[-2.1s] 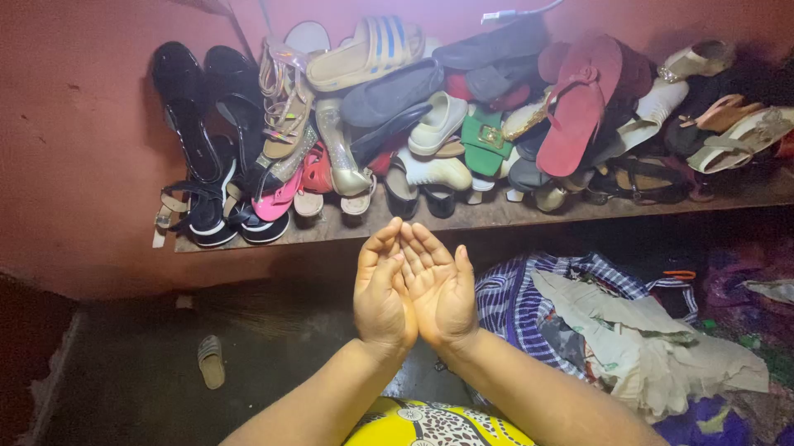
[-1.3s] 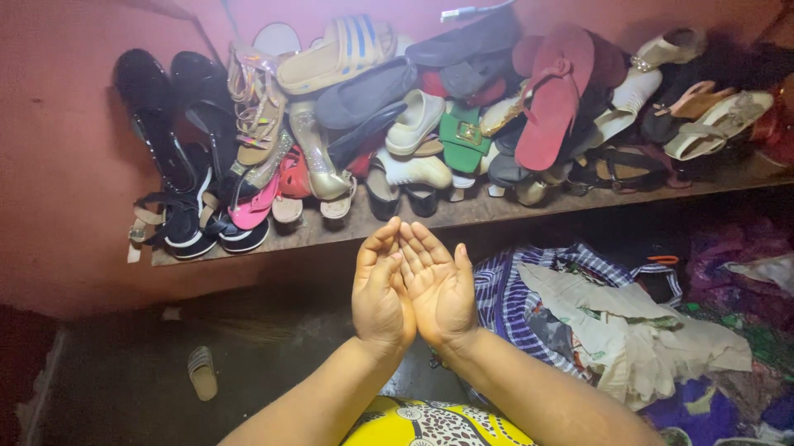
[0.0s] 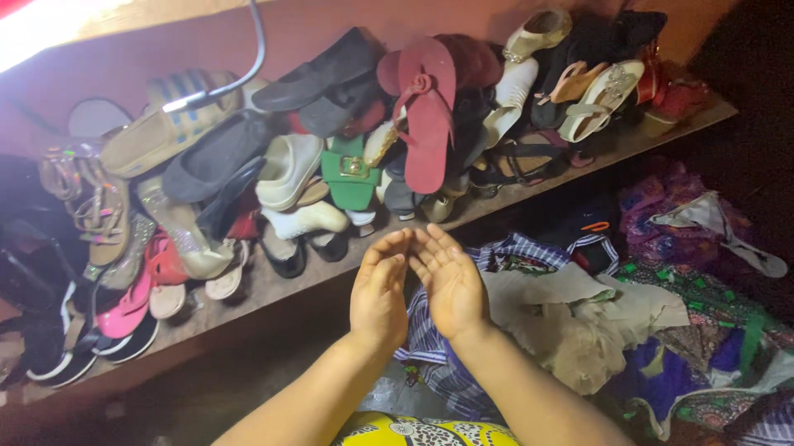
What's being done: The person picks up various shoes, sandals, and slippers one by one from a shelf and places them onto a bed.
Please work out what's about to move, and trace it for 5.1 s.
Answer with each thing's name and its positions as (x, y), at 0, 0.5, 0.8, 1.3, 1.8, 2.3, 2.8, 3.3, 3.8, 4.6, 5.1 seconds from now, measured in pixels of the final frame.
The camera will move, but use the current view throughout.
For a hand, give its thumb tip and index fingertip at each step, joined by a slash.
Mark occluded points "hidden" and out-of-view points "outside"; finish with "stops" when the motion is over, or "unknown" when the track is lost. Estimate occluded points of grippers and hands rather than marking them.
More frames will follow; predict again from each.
red flip-flop with rose: (426, 114) (426, 114) (431, 112) (446, 117) (485, 133) (505, 163) (519, 220) (608, 351) outside outside outside
left hand: (396, 260)/(398, 238) (430, 178)/(412, 160) (434, 168)/(417, 150) (445, 174)/(426, 152) (479, 188)/(468, 169) (480, 217)/(475, 193) (475, 270)/(479, 244) (534, 381)/(548, 355) outside outside outside
right hand: (456, 249)/(429, 226) (454, 152)/(471, 132) (437, 157)/(455, 137) (454, 164)/(466, 139) (494, 180)/(503, 152) (504, 215)/(521, 185) (501, 277)/(530, 251) (564, 405)/(609, 393) outside outside outside

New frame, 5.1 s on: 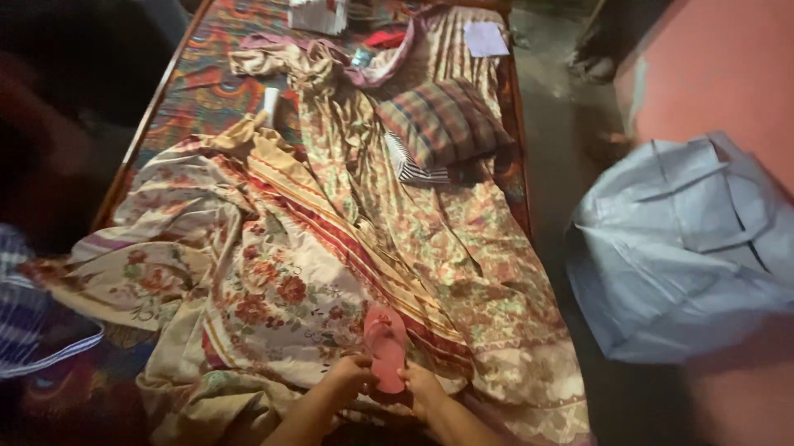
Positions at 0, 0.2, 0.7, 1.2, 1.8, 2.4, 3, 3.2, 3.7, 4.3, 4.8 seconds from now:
red flip-flop with rose: (386, 347) (409, 358) (390, 308) (390, 308) hidden hidden hidden hidden hidden hidden hidden
left hand: (378, 379)/(382, 366) (394, 388)/(398, 377) (407, 351)/(412, 346) (322, 328)/(333, 324) outside outside outside unknown
right hand: (398, 369)/(388, 361) (413, 379)/(404, 372) (417, 347)/(410, 345) (331, 322)/(317, 333) (121, 409)/(107, 423) outside outside outside unknown

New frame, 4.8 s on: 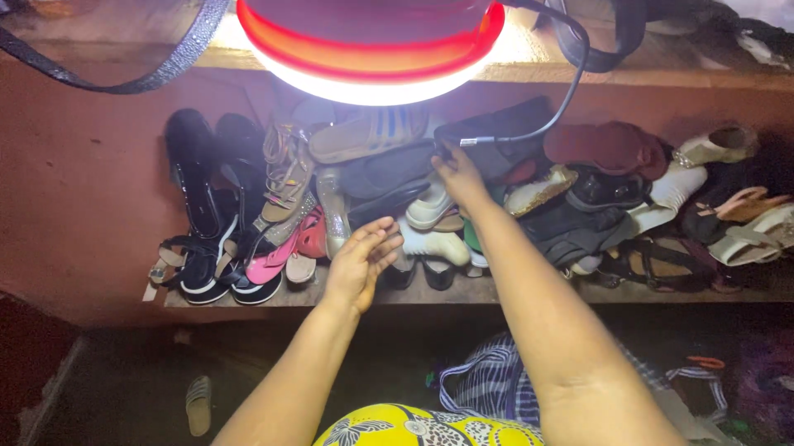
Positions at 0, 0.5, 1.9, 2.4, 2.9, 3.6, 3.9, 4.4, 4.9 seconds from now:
grey ballet flat: (387, 170) (387, 172) (462, 254) (543, 306) (630, 315) (654, 351) (671, 343) (644, 326) (641, 376)
left hand: (378, 233)/(387, 222) (378, 234)/(389, 224) (478, 287)/(475, 276) (567, 328)/(565, 316) (658, 343)/(639, 320) (678, 351)/(713, 368) (687, 357)/(670, 341) (656, 364)/(662, 325) (623, 399)/(629, 376)
right hand: (433, 159)/(443, 141) (417, 154)/(431, 139) (540, 276)/(539, 263) (631, 366)/(618, 363) (662, 377)/(663, 354) (712, 377)/(683, 348) (721, 365)/(717, 350) (690, 364)/(704, 354) (630, 412)/(638, 396)

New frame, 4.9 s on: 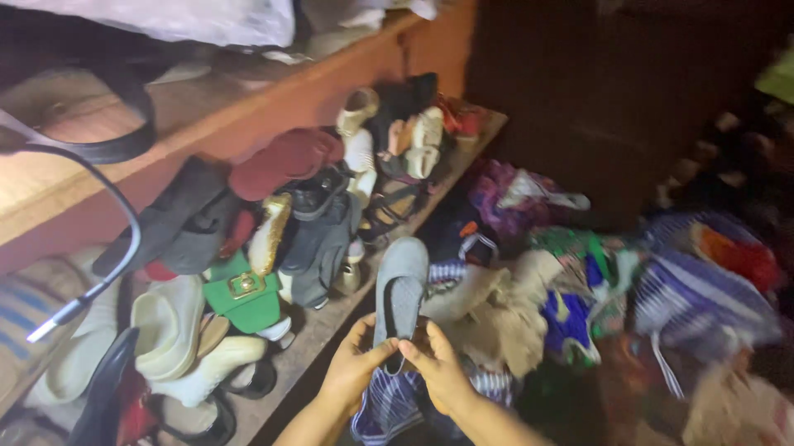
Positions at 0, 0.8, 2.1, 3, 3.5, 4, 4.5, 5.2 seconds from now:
grey ballet flat: (399, 301) outside outside outside hidden hidden hidden hidden
left hand: (393, 341)/(388, 316) outside outside outside outside (494, 421)/(502, 415) (369, 324)/(379, 317) (307, 234)/(307, 227)
right hand: (404, 343)/(404, 322) outside outside outside outside (530, 443)/(511, 427) (407, 331)/(391, 324) (350, 219)/(334, 222)

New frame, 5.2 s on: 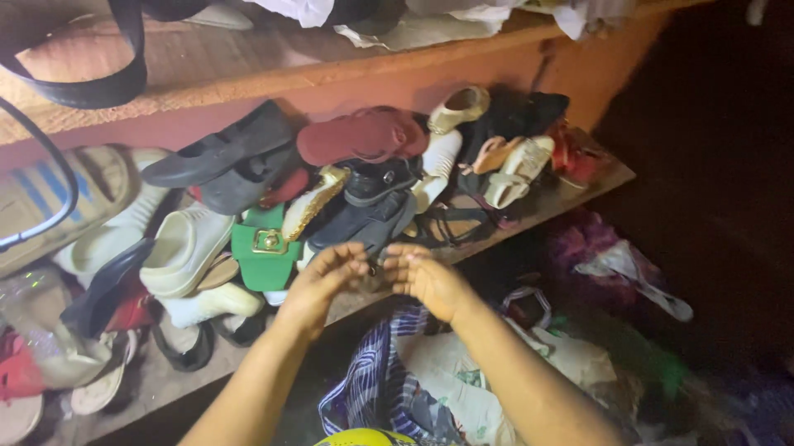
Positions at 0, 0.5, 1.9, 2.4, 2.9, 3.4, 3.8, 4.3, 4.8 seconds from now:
red flip-flop with rose: (361, 136) (361, 136) (352, 151) (374, 239) (420, 273) (407, 326) (433, 402) outside outside
left hand: (354, 265)/(360, 250) (323, 159)/(320, 148) (319, 165)/(312, 156) (348, 293)/(352, 270) (391, 352)/(394, 306) (345, 402)/(362, 368) outside/(383, 441) outside outside
right hand: (413, 258)/(394, 251) (419, 147)/(414, 135) (440, 137)/(425, 125) (464, 212)/(453, 203) (422, 312)/(422, 295) (376, 387)/(388, 359) outside outside outside

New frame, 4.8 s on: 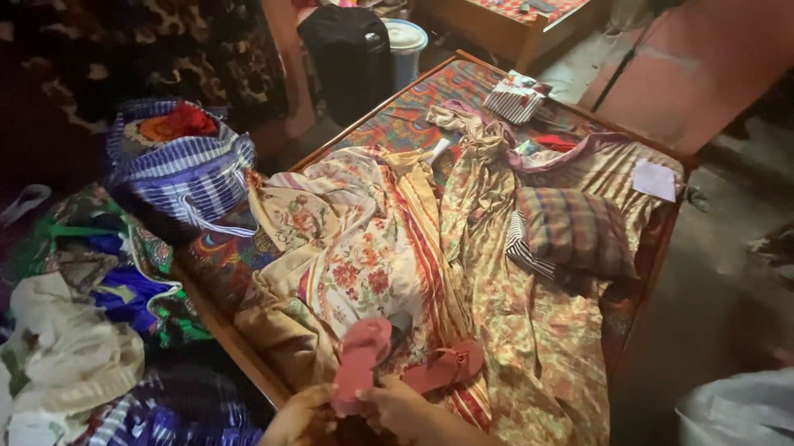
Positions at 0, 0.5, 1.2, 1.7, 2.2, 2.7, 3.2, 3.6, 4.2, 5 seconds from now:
red flip-flop with rose: (360, 363) (370, 380) (374, 313) (374, 313) (374, 313) hidden hidden hidden hidden hidden
left hand: (332, 386)/(338, 390) (359, 381)/(364, 391) (349, 350)/(352, 357) (332, 363)/(342, 365) (265, 431)/(279, 420) outside outside outside unknown
right hand: (360, 392)/(349, 387) (373, 409)/(363, 398) (383, 361)/(378, 360) (384, 360)/(372, 366) (343, 396)/(328, 406) outside outside outside outside outside

